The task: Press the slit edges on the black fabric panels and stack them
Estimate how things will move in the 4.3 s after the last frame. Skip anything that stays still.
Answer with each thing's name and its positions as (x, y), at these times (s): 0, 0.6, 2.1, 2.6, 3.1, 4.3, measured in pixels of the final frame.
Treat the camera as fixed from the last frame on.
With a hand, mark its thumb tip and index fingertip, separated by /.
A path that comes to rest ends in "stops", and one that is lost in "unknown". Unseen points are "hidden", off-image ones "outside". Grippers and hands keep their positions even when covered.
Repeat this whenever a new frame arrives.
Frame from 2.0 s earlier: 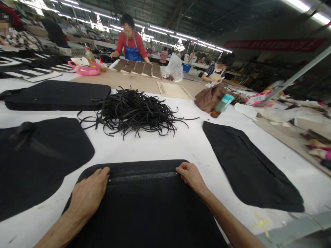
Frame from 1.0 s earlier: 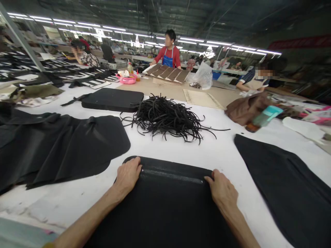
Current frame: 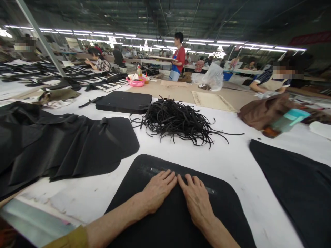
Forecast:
black fabric panel with slit: (173, 210) (167, 212) hidden hidden (167, 195) (183, 211)
left hand: (159, 205)/(177, 179) (136, 177)/(153, 169) unknown
right hand: (190, 188)/(179, 176) (206, 192)/(193, 182) unknown

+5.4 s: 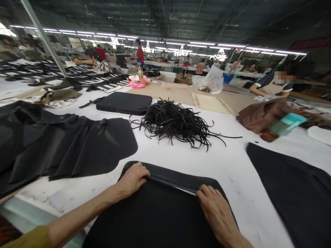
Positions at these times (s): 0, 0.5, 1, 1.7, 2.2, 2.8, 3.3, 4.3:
black fabric panel with slit: (160, 214) (158, 215) (162, 216) (164, 217) (166, 220) (173, 222) (167, 219) (160, 209)
left hand: (146, 180)/(150, 180) (146, 178)/(153, 176) (160, 182)/(163, 186) (160, 189)/(160, 190) (158, 193)/(162, 192) (138, 185)/(150, 184) (133, 184)/(148, 181) (147, 175)/(149, 176)
right hand: (204, 198)/(198, 201) (172, 188)/(167, 187) (170, 186)/(167, 188) (171, 193)/(167, 191) (178, 199)/(172, 194) (221, 218)/(209, 206) (222, 218)/(208, 204) (160, 178)/(156, 179)

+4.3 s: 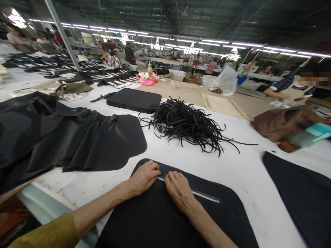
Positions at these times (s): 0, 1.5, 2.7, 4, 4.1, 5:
black fabric panel with slit: (171, 214) (173, 215) (172, 214) (182, 218) (181, 217) (184, 218)
left hand: (157, 177)/(160, 178) (160, 168)/(159, 172) (149, 174)/(159, 171) (179, 190)/(186, 182) (179, 192)/(186, 184) (190, 194)/(208, 189)
right hand: (171, 181)/(167, 182) (196, 183)/(196, 188) (198, 184)/(199, 187) (213, 189)/(212, 192) (214, 188)/(212, 191) (218, 191)/(219, 189)

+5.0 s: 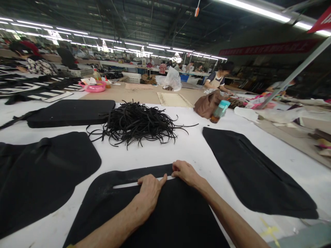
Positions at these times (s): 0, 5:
right hand: (175, 173)/(175, 171) (66, 175)/(67, 160)

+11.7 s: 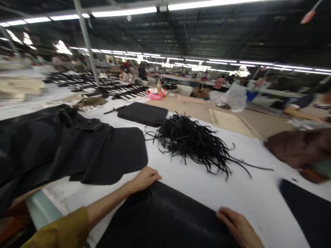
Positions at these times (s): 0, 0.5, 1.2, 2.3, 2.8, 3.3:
black fabric panel with slit: (168, 224) outside (177, 240) (174, 235) (174, 240) (178, 232)
left hand: (161, 177)/(155, 184) (143, 189)/(142, 190) (146, 184)/(144, 181) (146, 175)/(143, 175) (147, 183)/(146, 182) (145, 180)/(146, 176)
right hand: (215, 212)/(219, 223) (241, 239)/(239, 235) (225, 217)/(223, 215) (223, 209)/(222, 215) (235, 232)/(236, 235) (241, 217)/(229, 213)

